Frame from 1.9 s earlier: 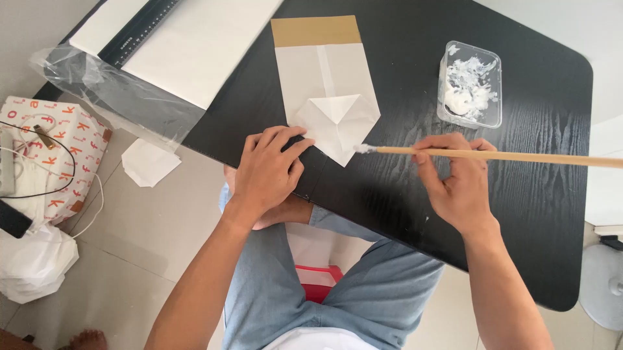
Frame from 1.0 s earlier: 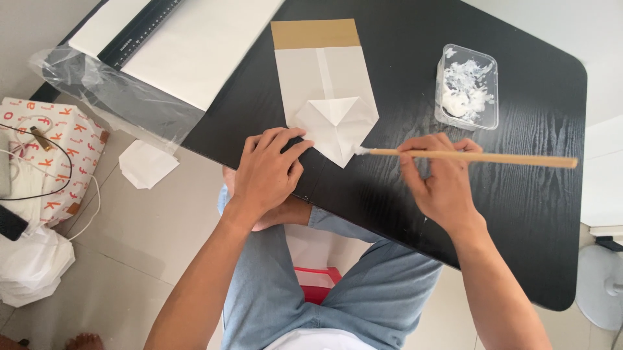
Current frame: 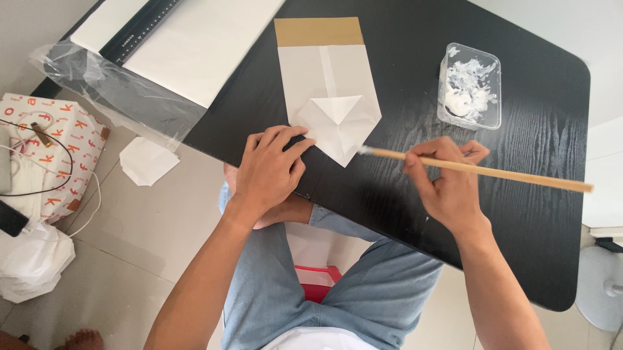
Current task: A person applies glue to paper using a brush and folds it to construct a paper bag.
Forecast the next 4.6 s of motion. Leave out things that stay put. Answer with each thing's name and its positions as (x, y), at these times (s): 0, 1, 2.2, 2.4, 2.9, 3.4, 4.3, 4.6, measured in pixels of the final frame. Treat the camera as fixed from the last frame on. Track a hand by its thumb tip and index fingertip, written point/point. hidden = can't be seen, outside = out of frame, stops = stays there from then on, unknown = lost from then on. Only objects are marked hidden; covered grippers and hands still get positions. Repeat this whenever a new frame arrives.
wooden glue brush: (475, 169) (461, 160) (498, 147) stops
white paper bag: (329, 98) (329, 98) (328, 123) (323, 138) (323, 148) stops
brown cardboard template: (318, 32) (318, 32) (320, 53) (317, 65) (320, 74) stops
left hand: (297, 156)/(311, 144) (297, 156)/(311, 146) (324, 204)/(306, 176) (323, 216)/(307, 181) (318, 204)/(310, 177) (320, 202)/(313, 189) (318, 203)/(319, 195) (316, 202)/(317, 196)
right hand: (402, 153)/(408, 157) (384, 156)/(390, 163) (548, 164)/(553, 126) (593, 167)/(605, 156) (360, 214)/(355, 188) (335, 216)/(327, 199) (344, 205)/(351, 194) (350, 203)/(362, 201)

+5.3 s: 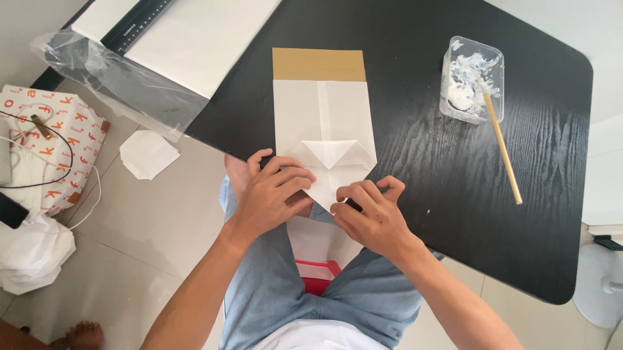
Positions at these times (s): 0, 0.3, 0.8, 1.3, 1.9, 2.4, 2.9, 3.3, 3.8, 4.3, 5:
left hand: (321, 192)/(315, 189) (323, 183)/(316, 181) (323, 205)/(327, 184) (321, 205)/(330, 191) (315, 200)/(322, 181) (313, 195)/(309, 187) (312, 197)/(308, 189) (319, 204)/(312, 192) (342, 222)/(341, 178) (344, 227)/(335, 183) (329, 192)/(326, 184)
right hand: (334, 205)/(339, 212) (332, 209)/(342, 220) (330, 206)/(341, 211) (331, 208)/(340, 212) (344, 221)/(350, 171) (352, 217)/(354, 186) (335, 216)/(335, 193) (334, 215)/(336, 198) (339, 217)/(341, 187) (339, 220)/(340, 191) (346, 224)/(348, 190)

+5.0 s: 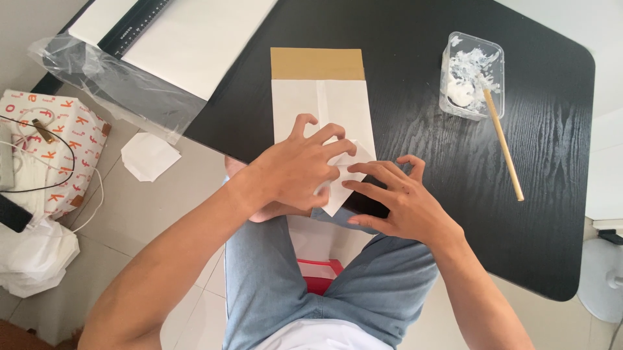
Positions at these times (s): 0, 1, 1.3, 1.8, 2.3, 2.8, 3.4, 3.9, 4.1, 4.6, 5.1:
left hand: (327, 190)/(324, 182) (326, 179)/(334, 177) (323, 190)/(316, 187) (322, 209)/(323, 193) (322, 206)/(325, 193) (325, 206)/(327, 181) (320, 194)/(326, 163) (321, 192)/(328, 180) (319, 193)/(328, 183) (315, 199)/(322, 180) (312, 194)/(310, 170)
right hand: (345, 222)/(346, 188) (336, 229)/(337, 195) (340, 213)/(338, 185) (338, 204)/(339, 195) (335, 202)/(338, 205) (335, 189)/(338, 192) (331, 167)/(331, 166) (327, 165)/(330, 163) (328, 165)/(330, 162) (327, 160)/(337, 132) (325, 157)/(334, 119)

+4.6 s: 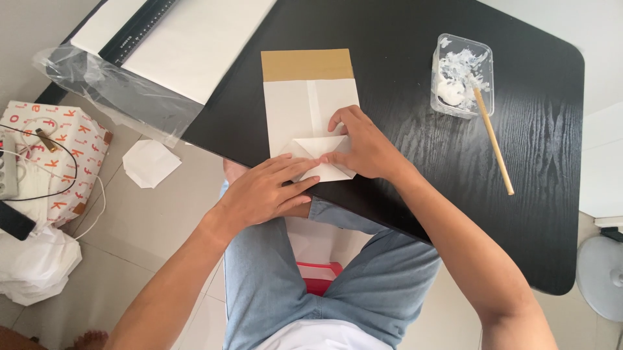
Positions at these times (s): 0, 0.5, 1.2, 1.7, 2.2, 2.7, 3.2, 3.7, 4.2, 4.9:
white paper bag: (313, 129) (317, 126) (319, 123) (316, 125) (314, 124) (314, 123) (315, 122) (312, 146) (316, 179) (320, 187)
brown cardboard template: (308, 65) (315, 62) (316, 59) (313, 61) (308, 58) (305, 58) (304, 57) (296, 77) (288, 114) (294, 122)
left hand: (311, 199)/(318, 180) (308, 194)/(307, 170) (318, 194)/(324, 162) (304, 160)/(300, 119) (307, 166)/(299, 124) (309, 168)/(301, 121) (310, 178)/(304, 132) (299, 190)/(312, 178) (321, 227)/(329, 228) (328, 245)/(334, 235)
right hand: (323, 161)/(332, 133) (321, 158)/(329, 121) (320, 213)/(320, 173) (322, 159)/(323, 123) (317, 155)/(319, 131) (324, 153)/(326, 142) (322, 182)/(318, 150) (327, 212)/(323, 180) (345, 227)/(327, 212) (361, 228)/(350, 207)

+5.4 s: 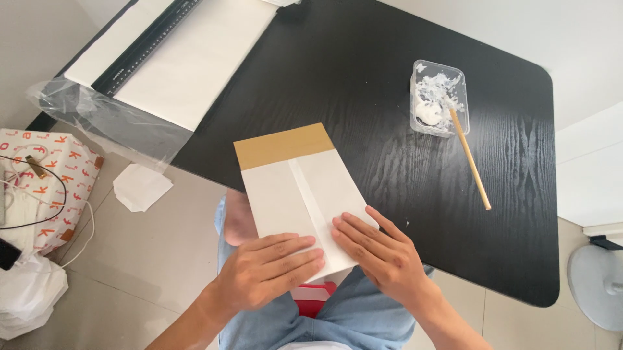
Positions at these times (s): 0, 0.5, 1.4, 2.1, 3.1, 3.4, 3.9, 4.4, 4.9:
white paper bag: (308, 211) (308, 212) (310, 243) (243, 289) (321, 286) (366, 245) (328, 159) (354, 139) (298, 249)
brown cardboard template: (283, 147) (283, 146) (247, 181) (147, 276) (106, 286) (185, 203) (253, 135) (311, 150) (311, 150)
left hand: (315, 267)/(320, 260) (316, 264)/(321, 263) (259, 267)/(257, 249) (130, 255)/(132, 273) outside/(2, 281) (86, 196)/(107, 203) (242, 116)/(247, 96) (298, 193)/(279, 156) (254, 169)/(257, 155)
right hand: (352, 251)/(333, 232) (358, 251)/(342, 226) (342, 285)/(343, 254) (290, 312)/(291, 303) (376, 287)/(374, 273) (415, 255)/(419, 245) (372, 190)/(376, 185) (394, 174)/(397, 171) (351, 240)/(359, 237)

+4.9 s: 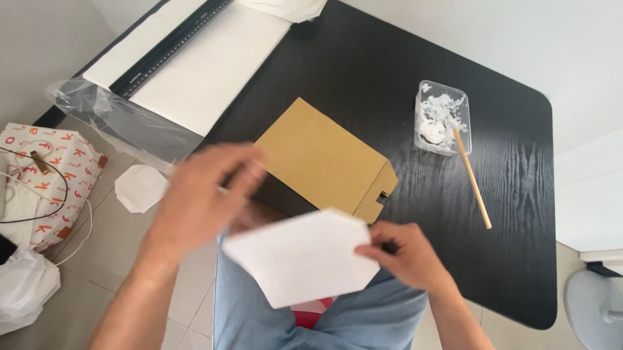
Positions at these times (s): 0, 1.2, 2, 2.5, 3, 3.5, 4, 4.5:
white paper bag: (302, 257) (297, 274) (288, 285) (293, 281) (306, 255) (333, 124) outside outside
black ruler bar: (168, 46) (168, 46) (168, 46) (168, 46) (168, 46) (199, 19) outside outside
left hand: (266, 175)/(269, 161) (299, 255)/(292, 256) outside/(279, 349) outside (418, 252)/(425, 282) (187, 67)/(176, 43) (176, 23)/outside outside
right hand: (355, 250)/(362, 248) (333, 271)/(334, 267) (326, 278)/(326, 271) (336, 274)/(335, 268) (352, 244)/(346, 228) (410, 163)/(393, 139) outside outside

